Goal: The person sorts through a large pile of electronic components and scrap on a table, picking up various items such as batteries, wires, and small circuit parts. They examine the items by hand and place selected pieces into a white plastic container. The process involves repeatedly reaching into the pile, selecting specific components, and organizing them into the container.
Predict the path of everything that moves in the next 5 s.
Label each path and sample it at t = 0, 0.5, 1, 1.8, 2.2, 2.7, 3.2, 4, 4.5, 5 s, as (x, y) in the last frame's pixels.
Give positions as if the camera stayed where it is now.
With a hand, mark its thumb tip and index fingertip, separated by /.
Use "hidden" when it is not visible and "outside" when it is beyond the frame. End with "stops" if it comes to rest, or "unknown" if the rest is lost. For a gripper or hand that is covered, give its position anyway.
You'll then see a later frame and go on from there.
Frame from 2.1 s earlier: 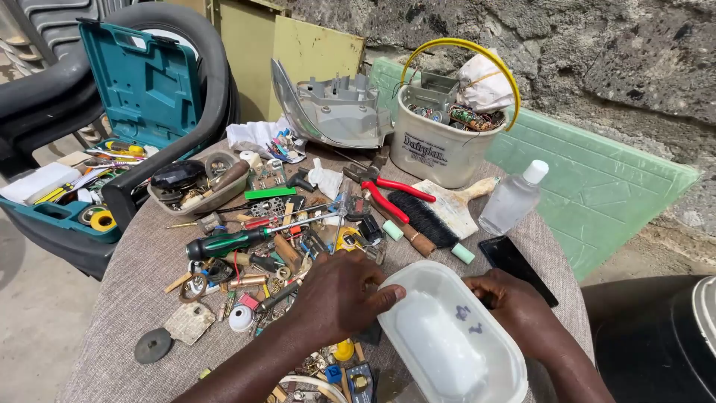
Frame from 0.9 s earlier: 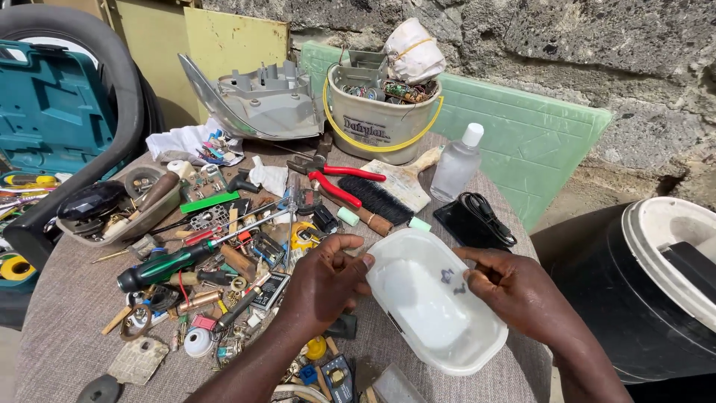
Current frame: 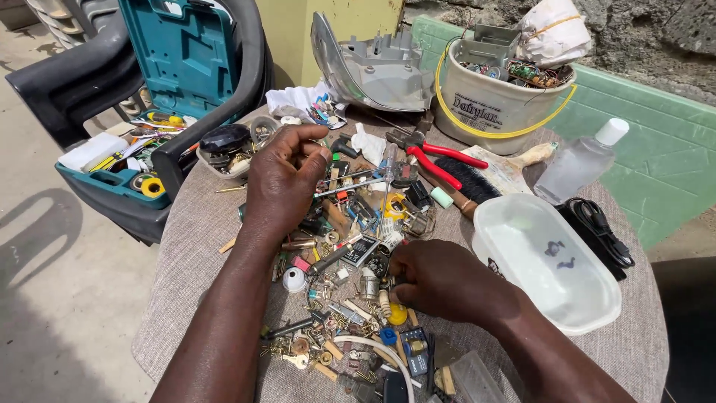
flat wooden block: hidden hidden hidden hidden (347, 209) (361, 210) (374, 234) (511, 235) (542, 270) (542, 270)
round metal socket: (369, 284) (369, 284) (369, 284) hidden hidden hidden hidden hidden (392, 256) (453, 226)
left hand: (318, 149)/(323, 131) (352, 170)/(357, 149) (331, 165)/(336, 148) (332, 231)/(349, 227) (348, 207)/(349, 199) (357, 211)/(363, 201) (374, 225)/(383, 207) (368, 288)/(358, 263) (389, 273)/(392, 253) (389, 220)/(403, 221)
right hand: (400, 290)/(399, 278) (405, 263)/(406, 252) (396, 264)/(400, 231) (407, 284)/(387, 273) (414, 270)/(395, 265) (418, 277)/(421, 277) (517, 237)/(510, 225) (496, 225)/(517, 210) (416, 272)/(409, 240) (461, 246)/(455, 219)

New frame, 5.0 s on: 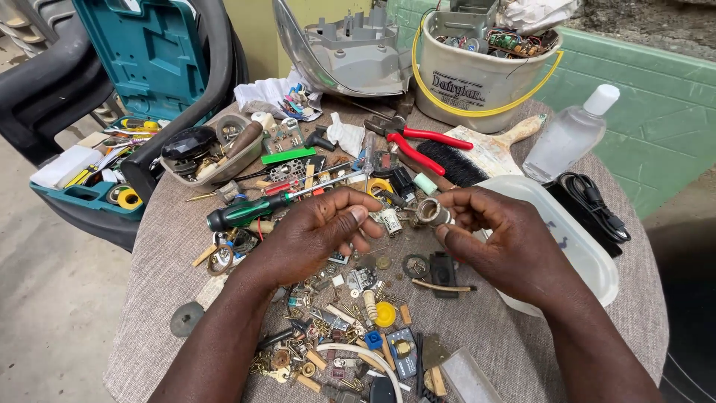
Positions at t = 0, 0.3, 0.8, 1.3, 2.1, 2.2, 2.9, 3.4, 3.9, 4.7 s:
white plastic container: (550, 244) (550, 244) (530, 252) (542, 247) stops
round metal socket: (432, 213) (521, 202) hidden hidden hidden hidden hidden hidden hidden hidden
flat Samsung phone battery: (339, 249) (339, 249) (339, 249) (339, 249) (376, 233) (379, 230) (394, 221) (521, 252) (544, 278) (544, 278)
dark gray cylindrical part: hidden hidden (307, 265) (307, 265) (307, 265) (307, 265) (307, 265) (307, 265) (332, 256) (376, 239)
left hand: (362, 213)/(380, 212) (359, 218)/(374, 210) (321, 199)/(338, 196) (313, 210)/(328, 211) (339, 223)/(348, 222) (361, 234)/(366, 230) (368, 220)/(378, 216) (297, 219)/(309, 220) (347, 243)/(354, 234) (376, 245)/(376, 227)
right hand: (441, 233)/(433, 206) (533, 214)/(524, 216) (553, 209)/(537, 195) (407, 241)/(396, 231) (395, 221)/(383, 206) (401, 219)/(391, 203) (396, 231)/(384, 220) (500, 207)/(499, 207) (401, 229)/(388, 219) (378, 254)/(377, 230)

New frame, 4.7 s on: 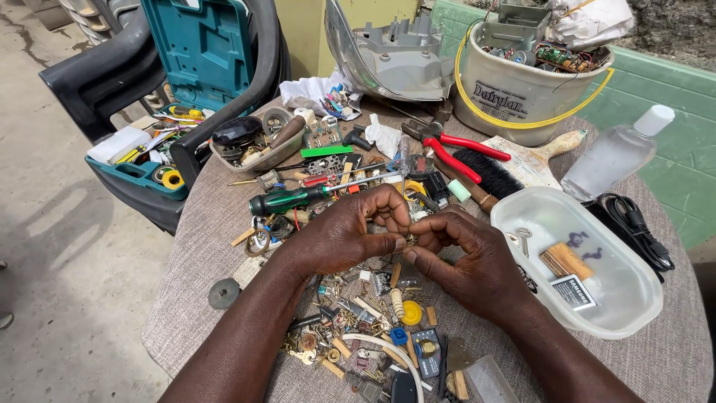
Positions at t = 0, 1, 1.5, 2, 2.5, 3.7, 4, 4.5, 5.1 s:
dark gray cylindrical part: (407, 236) (418, 224) (423, 218) (419, 227) (425, 223) (371, 200) hidden hidden hidden
short wooden dowel: (395, 274) (395, 274) (395, 274) (395, 274) (395, 274) (425, 273) (434, 273) (480, 261) (533, 246)
short wooden dowel: (432, 316) (432, 316) (432, 316) (432, 316) (432, 316) (432, 316) (432, 316) (431, 304) (491, 270)
left hand: (407, 242)/(408, 224) (435, 250)/(440, 233) (390, 223)/(397, 216) (404, 237)/(409, 224) (394, 223)/(406, 215) (357, 197)/(370, 190) (370, 227)/(378, 225) (384, 267)/(388, 271) (391, 236)/(395, 235)
right hand: (408, 251)/(410, 227) (427, 228)/(411, 212) (448, 228)/(446, 205) (439, 232)/(441, 201) (452, 228)/(441, 208) (391, 280)/(392, 283) (428, 272)/(407, 272) (428, 328)/(422, 301) (533, 234)/(523, 222)

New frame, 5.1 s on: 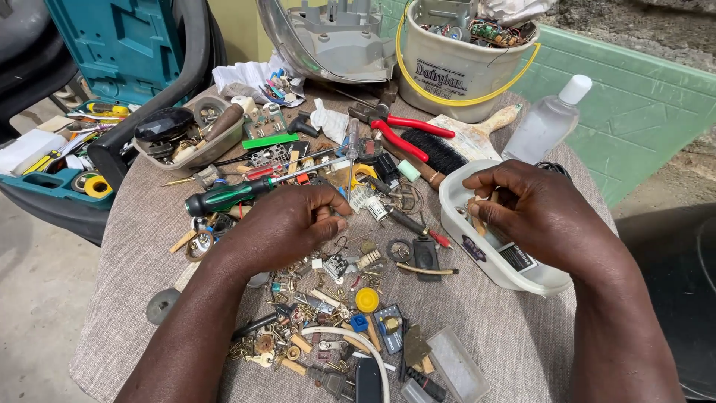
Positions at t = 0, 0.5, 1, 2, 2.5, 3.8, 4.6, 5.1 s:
short wooden dowel: (449, 239) (491, 206) stops
green-handled screwdriver: (245, 186) (245, 186) (251, 185) (344, 229) (347, 222) (368, 110) (410, 117) (408, 118)
small red-handled screwdriver: hidden hidden hidden hidden (283, 183) hidden (241, 160) (265, 153)
clear-handled tester screwdriver: (352, 148) (352, 148) (352, 148) (352, 148) (352, 148) (335, 107) (383, 110) (383, 110)
left hand: (342, 223)/(346, 221) (236, 160)/(237, 154) (248, 199)/(238, 178) (328, 241)/(347, 240) (299, 199)/(278, 205) (247, 169)/(245, 174) (243, 163)/(252, 159) (256, 162)/(267, 151)
right hand: (477, 207)/(467, 196) (541, 205)/(536, 193) (387, 255)/(380, 236) (339, 257)/(353, 210) (353, 258)/(353, 209) (360, 118)/(375, 123) (386, 134)/(403, 114) (398, 126)/(390, 102)

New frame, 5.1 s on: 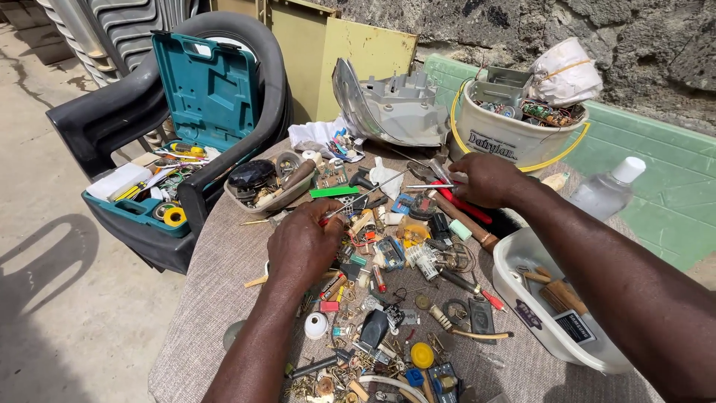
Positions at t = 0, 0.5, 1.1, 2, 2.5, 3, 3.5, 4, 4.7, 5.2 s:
green-handled screwdriver: (464, 186) (489, 191) stops
small red-handled screwdriver: (341, 209) (427, 158) hidden hidden hidden hidden hidden hidden hidden hidden
small blue part: hidden hidden hidden (357, 228) (354, 227) (497, 222) hidden hidden hidden hidden
small component with red wires: hidden hidden hidden hidden hidden (396, 247) (462, 248) (535, 250) (573, 302) (573, 302)
blue and black battery: hidden hidden hidden hidden hidden hidden hidden hidden (464, 281) (540, 255)
left hand: (333, 217)/(341, 208) (316, 199)/(303, 163) (280, 195)/(278, 164) (343, 248)/(345, 236) (342, 221)/(350, 209) (353, 225)/(360, 215) (445, 266)/(453, 250) (400, 229)/(405, 216) (400, 275)/(407, 267) (364, 258)/(375, 245)
right hand: (453, 191)/(446, 169) (463, 163)/(461, 165) (368, 228)/(359, 212) (389, 237)/(395, 227) (360, 232)/(349, 218) (504, 233)/(489, 219) (475, 308)/(466, 219) (524, 266)/(515, 236) (455, 295)/(452, 270) (541, 276)/(552, 263)

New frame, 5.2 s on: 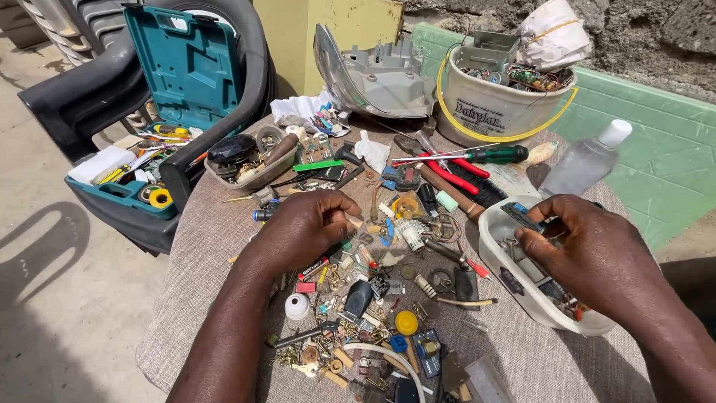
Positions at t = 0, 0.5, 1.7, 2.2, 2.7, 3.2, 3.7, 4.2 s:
blue and black battery: (522, 217) (552, 280) stops
small white cylinder with red tip: (367, 256) (371, 257) (521, 243) (518, 254) stops
small gray plug-like part: hidden hidden hidden (394, 269) (394, 269) (386, 266) (379, 253) (379, 255)
left hand: (345, 227)/(356, 214) (365, 255)/(371, 255) (369, 240)/(367, 241) (328, 236)/(337, 231) (315, 254)/(321, 241) (324, 261)/(342, 255) (331, 262)/(335, 250) (342, 256)/(347, 242)
right hand: (521, 236)/(533, 223) (414, 240)/(410, 231) (513, 247)/(518, 225) (404, 280)/(414, 270) (423, 249)/(411, 248) (399, 262)/(398, 272) (401, 268)/(398, 265) (403, 269)/(397, 271)

